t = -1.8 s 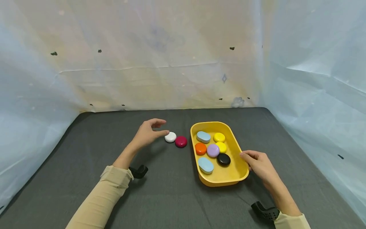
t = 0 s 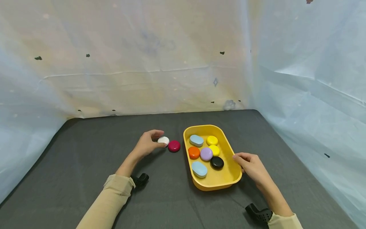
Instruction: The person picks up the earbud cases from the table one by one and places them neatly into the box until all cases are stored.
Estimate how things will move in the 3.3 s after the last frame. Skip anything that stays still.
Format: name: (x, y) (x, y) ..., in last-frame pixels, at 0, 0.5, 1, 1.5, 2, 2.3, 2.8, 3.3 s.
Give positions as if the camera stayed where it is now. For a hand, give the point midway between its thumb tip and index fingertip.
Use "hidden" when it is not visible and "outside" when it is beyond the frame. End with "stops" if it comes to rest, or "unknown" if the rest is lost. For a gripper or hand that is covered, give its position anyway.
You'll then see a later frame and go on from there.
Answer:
white round earbud case: (164, 142) (164, 142) (165, 143) (164, 144) (163, 138) (169, 132) (182, 136) hidden
left hand: (162, 139) (163, 142) (163, 144) (163, 145) (163, 138) (169, 133) (182, 137) unknown

